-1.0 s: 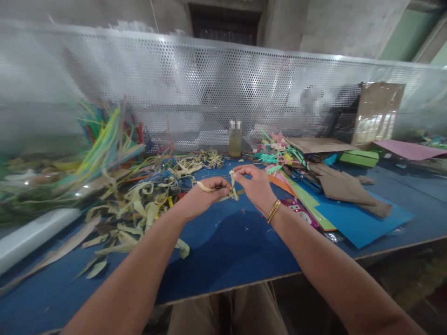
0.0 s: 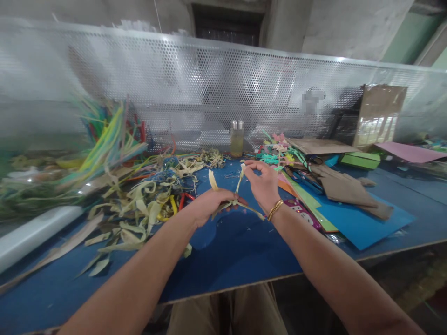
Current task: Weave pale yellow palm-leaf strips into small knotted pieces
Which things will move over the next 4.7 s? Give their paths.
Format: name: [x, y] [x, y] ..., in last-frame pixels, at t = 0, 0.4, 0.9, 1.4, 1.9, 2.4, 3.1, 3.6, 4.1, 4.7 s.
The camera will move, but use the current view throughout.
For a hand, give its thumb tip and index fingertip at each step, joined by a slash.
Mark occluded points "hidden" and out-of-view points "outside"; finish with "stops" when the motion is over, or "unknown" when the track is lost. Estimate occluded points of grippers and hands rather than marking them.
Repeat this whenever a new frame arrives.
knotted pale yellow palm-leaf strips: [235, 201] [236, 200] [223, 178] [224, 174] [229, 177] [241, 182] [228, 172] [230, 175] [227, 181] [230, 180]
left hand: [238, 197]/[245, 205] [241, 197]/[246, 204] [222, 170]/[225, 176] [230, 178]/[224, 178] [232, 183]/[230, 172] [239, 196]/[247, 185] [228, 176]/[227, 171] [227, 181]/[230, 179] [233, 183]/[226, 180] [233, 188]/[229, 185]
right hand: [247, 169]/[246, 174] [249, 165]/[249, 170] [233, 176]/[234, 185] [235, 177]/[237, 182] [236, 175]/[234, 180] [248, 169]/[242, 174] [230, 181]/[235, 179] [233, 182]/[233, 183] [237, 177]/[236, 181] [242, 173]/[243, 177]

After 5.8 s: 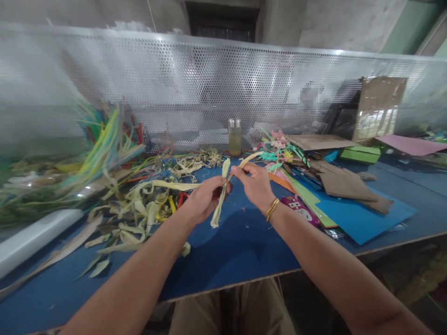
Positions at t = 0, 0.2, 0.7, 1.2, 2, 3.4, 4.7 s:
left hand: [227, 181]/[228, 192] [228, 180]/[229, 194] [231, 179]/[227, 183] [231, 181]/[234, 187] [228, 185]/[231, 182] [232, 185]/[229, 191] [232, 187]/[232, 187]

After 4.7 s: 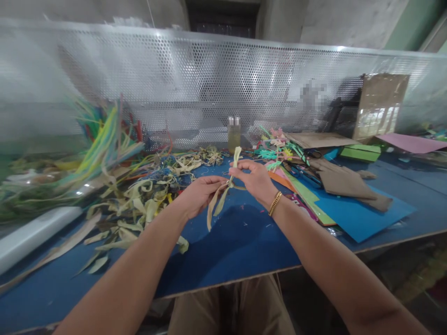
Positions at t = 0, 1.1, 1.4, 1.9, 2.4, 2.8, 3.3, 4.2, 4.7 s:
knotted pale yellow palm-leaf strips: [230, 182] [225, 172] [224, 172] [221, 172] [218, 172] [218, 172] [221, 171] [221, 173] [224, 176]
left hand: [230, 185]/[230, 185] [227, 180]/[225, 175] [225, 177]/[223, 175] [220, 175]/[220, 173] [219, 174]/[216, 172] [217, 171]/[217, 170] [224, 176]/[225, 170] [220, 172]/[221, 172] [229, 179]/[226, 189]
right hand: [229, 170]/[232, 177] [228, 166]/[233, 172] [228, 169]/[233, 172] [231, 171]/[225, 173] [226, 175]/[222, 181] [225, 175]/[220, 179] [225, 174]/[226, 182] [229, 178]/[227, 182] [224, 175]/[224, 170]

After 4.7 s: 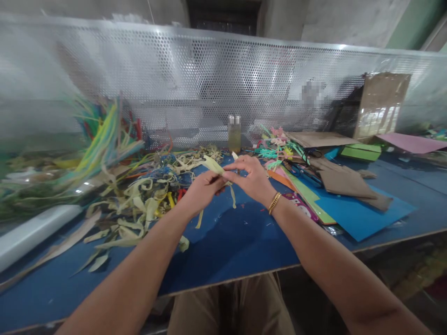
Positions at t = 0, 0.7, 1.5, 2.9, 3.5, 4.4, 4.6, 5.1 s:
knotted pale yellow palm-leaf strips: [225, 175] [229, 182] [227, 178] [217, 169] [217, 169] [220, 171] stops
left hand: [230, 178]/[226, 187] [233, 187]/[229, 196] [229, 176]/[227, 179] [219, 171]/[217, 166] [220, 170]/[219, 164] [228, 174]/[223, 174] [227, 173]/[222, 173] [228, 177]/[225, 175]
right hand: [225, 173]/[224, 169] [226, 173]/[232, 174] [236, 163]/[239, 170] [215, 191]/[225, 202] [214, 186]/[229, 196] [231, 174]/[231, 180] [231, 173]/[231, 181] [233, 167]/[232, 169]

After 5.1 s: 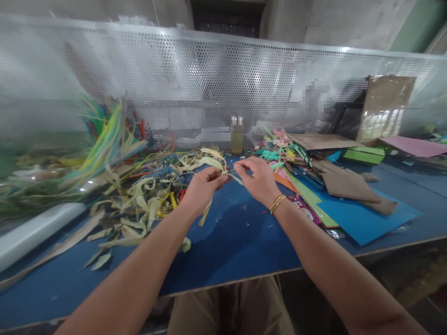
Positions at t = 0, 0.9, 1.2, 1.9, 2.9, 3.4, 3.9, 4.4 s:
left hand: [231, 178]/[229, 176] [230, 176]/[225, 176] [230, 173]/[225, 178] [224, 171]/[216, 174] [223, 170]/[214, 168] [222, 170]/[213, 167] [231, 182]/[229, 175] [227, 172]/[228, 175]
right hand: [236, 168]/[235, 170] [234, 168]/[234, 173] [230, 172]/[231, 177] [229, 170]/[231, 172] [226, 182]/[232, 183] [224, 182]/[232, 182] [230, 172]/[234, 173] [228, 175]/[229, 174]

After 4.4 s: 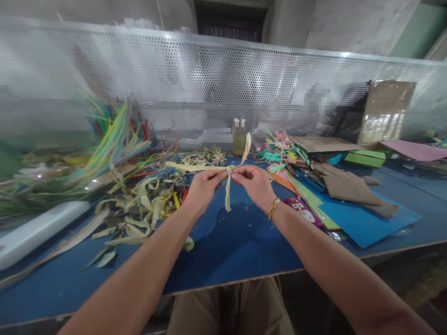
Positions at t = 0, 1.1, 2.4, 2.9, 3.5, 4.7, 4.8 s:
left hand: [230, 173]/[231, 176] [233, 177]/[232, 183] [232, 177]/[232, 182] [235, 177]/[232, 188] [237, 181]/[235, 186] [234, 182]/[232, 184] [234, 181]/[231, 179]

